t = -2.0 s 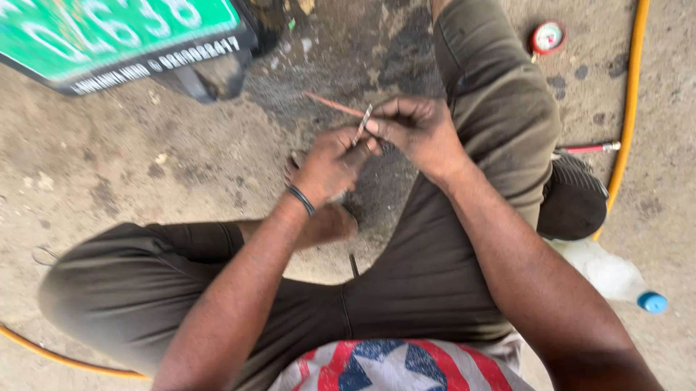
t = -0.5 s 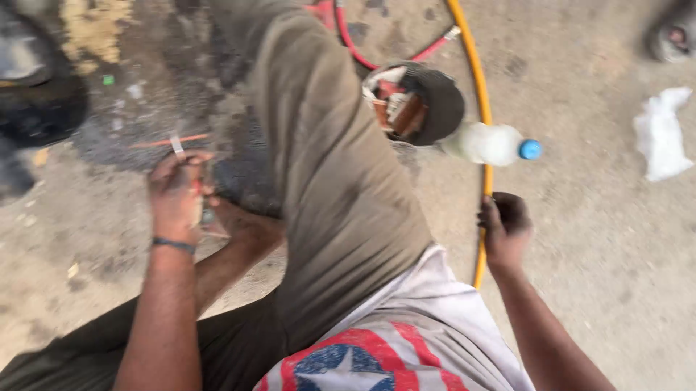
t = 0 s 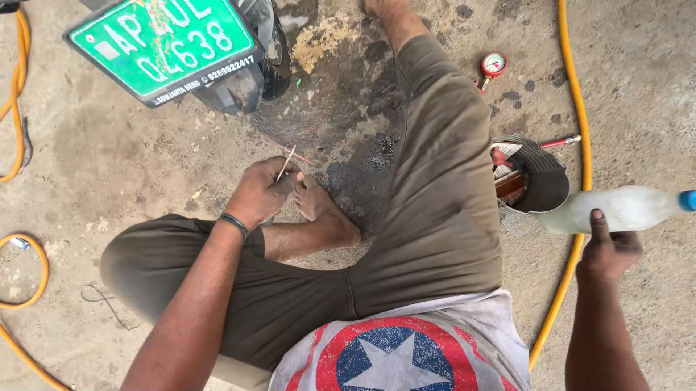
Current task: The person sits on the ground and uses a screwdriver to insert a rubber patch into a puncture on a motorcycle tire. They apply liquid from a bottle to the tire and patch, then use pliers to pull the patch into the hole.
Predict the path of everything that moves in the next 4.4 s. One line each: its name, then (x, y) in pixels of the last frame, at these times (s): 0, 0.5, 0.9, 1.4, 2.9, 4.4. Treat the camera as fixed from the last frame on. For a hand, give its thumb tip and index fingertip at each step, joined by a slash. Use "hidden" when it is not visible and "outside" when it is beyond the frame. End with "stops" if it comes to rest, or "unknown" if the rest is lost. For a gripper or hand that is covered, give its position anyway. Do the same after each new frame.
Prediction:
plastic bottle with blue cap: (614, 210) (455, 155) (342, 116) (340, 113) (392, 51) (392, 51)
plug insertion tool with grey and red handle: (282, 172) (322, 180) (320, 165) (326, 158) (308, 153) (273, 116)
brown rubber plug strip: (289, 151) (334, 167) hidden hidden (310, 142) hidden
left hand: (301, 174)/(298, 175) (332, 190)/(328, 188) (323, 174)/(317, 172) (326, 164)/(323, 164) (313, 160)/(314, 157) (256, 79)/(262, 96)

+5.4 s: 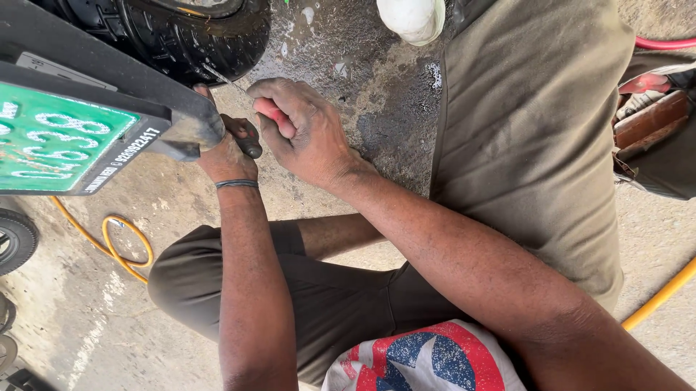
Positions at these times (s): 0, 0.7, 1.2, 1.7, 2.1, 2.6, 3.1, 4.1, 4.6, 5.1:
red T-handle reamer tool: (270, 111) (269, 116) (261, 118) (266, 124) (263, 125) (259, 124) (257, 122) (276, 111) (262, 124) (272, 116)
plug insertion tool with grey and red handle: (246, 141) (253, 137) hidden hidden hidden hidden hidden (244, 124) hidden hidden
left hand: (202, 95)/(213, 98) (215, 84)/(223, 102) (215, 85)/(225, 108) (213, 93)/(227, 107) (218, 90)/(223, 106) (215, 93)/(225, 119) (220, 94)/(236, 116) (213, 88)/(224, 94) (209, 90)/(200, 75) (171, 85)/(186, 73)
right hand: (262, 121)/(256, 97) (256, 124)/(257, 98) (253, 129)/(253, 100) (256, 132)/(259, 106) (257, 136)/(258, 111) (251, 136)/(252, 108) (249, 136)/(252, 105) (268, 121)/(273, 92) (255, 140)/(268, 83) (254, 118)/(260, 79)

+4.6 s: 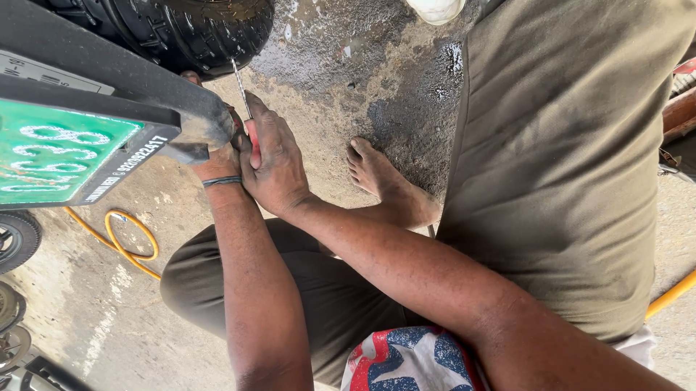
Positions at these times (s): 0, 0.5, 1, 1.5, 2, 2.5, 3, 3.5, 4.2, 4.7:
red T-handle reamer tool: (251, 133) (261, 124) (271, 112) (272, 110) (273, 100) (267, 132) (258, 145) (261, 138) (277, 132) (274, 127)
left hand: (200, 100)/(191, 85) (161, 98)/(176, 85) (152, 74)/(168, 62) (158, 77)/(171, 65) (176, 66)/(186, 73) (163, 93)/(173, 102) (165, 90)/(174, 97) (164, 87)/(171, 93) (162, 80)/(168, 85) (161, 79)/(165, 82)
right hand: (246, 149)/(254, 91) (243, 127)/(246, 87) (262, 115)/(251, 76) (262, 106)/(256, 76) (276, 102)/(266, 79) (258, 136)/(247, 88) (240, 164)/(250, 90) (253, 157)/(252, 91) (281, 148)/(257, 79) (277, 146)/(260, 74)

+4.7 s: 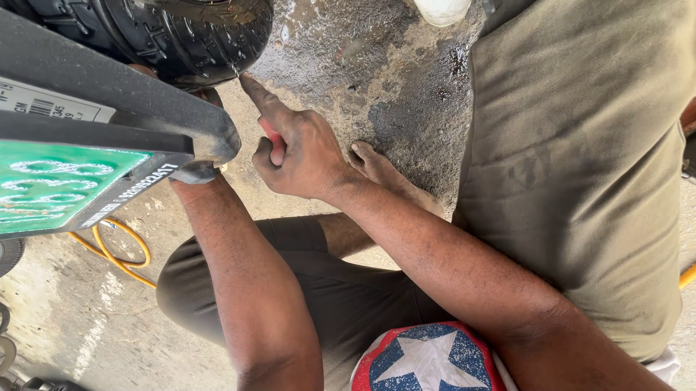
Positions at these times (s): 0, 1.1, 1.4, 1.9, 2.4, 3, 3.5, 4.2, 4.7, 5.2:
red T-handle reamer tool: (271, 133) (277, 115) (292, 116) (252, 138) (251, 141) (295, 117) (276, 144) (302, 108) (270, 93) (301, 165)
plug insertion tool with grey and red handle: hidden (218, 106) (216, 103) hidden hidden (224, 99) (223, 100) (222, 102) (222, 110) (257, 118)
left hand: (151, 84)/(155, 87) (150, 87)/(151, 88) (152, 87)/(152, 87) (160, 85)/(159, 84) (159, 86)/(157, 83) (157, 85)/(153, 81) (161, 89)/(155, 84) (158, 89)/(149, 84) (169, 108)/(160, 102) (198, 99)/(191, 93)
right hand: (274, 152)/(255, 78) (272, 130)/(250, 64) (285, 108)/(252, 71) (243, 156)/(256, 74) (247, 161)/(254, 72) (279, 111)/(255, 65) (290, 150)/(264, 69) (302, 79)/(254, 62) (262, 102)/(259, 94) (301, 162)/(299, 148)

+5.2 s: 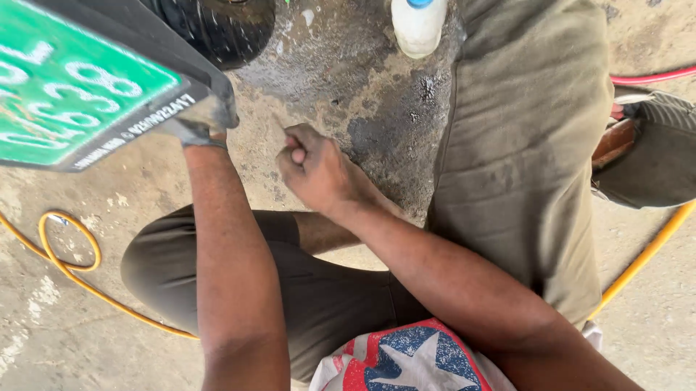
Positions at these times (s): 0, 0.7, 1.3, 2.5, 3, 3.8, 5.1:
red T-handle reamer tool: (295, 150) (289, 84) stops
plug insertion tool with grey and red handle: (255, 105) (301, 119) (298, 118) (257, 146) (262, 125) (244, 127) (229, 117)
brown rubber plug strip: hidden (243, 79) (256, 75) (220, 82) (218, 88) (196, 109) (177, 89)
left hand: (197, 88)/(191, 82) (256, 78)/(263, 77) (261, 80)/(249, 70) (130, 84)/(138, 82) (155, 113)/(162, 110) (123, 130)/(132, 125) (99, 134)/(107, 128)
right hand: (295, 145)/(294, 135) (301, 139)/(299, 121) (297, 140)/(294, 133) (264, 146)/(232, 92) (234, 119)/(231, 99) (222, 141)/(215, 114) (222, 101)/(192, 92)

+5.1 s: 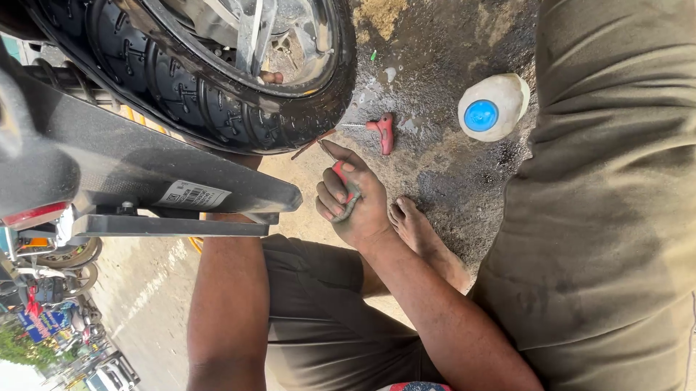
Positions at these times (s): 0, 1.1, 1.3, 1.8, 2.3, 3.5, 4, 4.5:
plug insertion tool with grey and red handle: (344, 179) (340, 182) (344, 181) (361, 176) (374, 181) (390, 182) (377, 182) (396, 180)
brown rubber plug strip: (312, 142) (315, 150) (314, 152) (328, 152) (344, 156) (361, 157) (350, 164) hidden
left hand: (236, 135)/(243, 130) (236, 129)/(245, 121) (237, 129)/(245, 122) (244, 150)/(252, 142) (254, 145)/(262, 137) (260, 147)/(269, 138) (313, 140)/(320, 129) (324, 136)/(331, 124)
right hand: (344, 166)/(322, 145) (328, 191)/(323, 151) (329, 192)/(322, 155) (344, 179)/(336, 147) (357, 179)/(351, 152) (373, 167)/(368, 165) (362, 171)/(360, 174) (377, 165)/(374, 170)

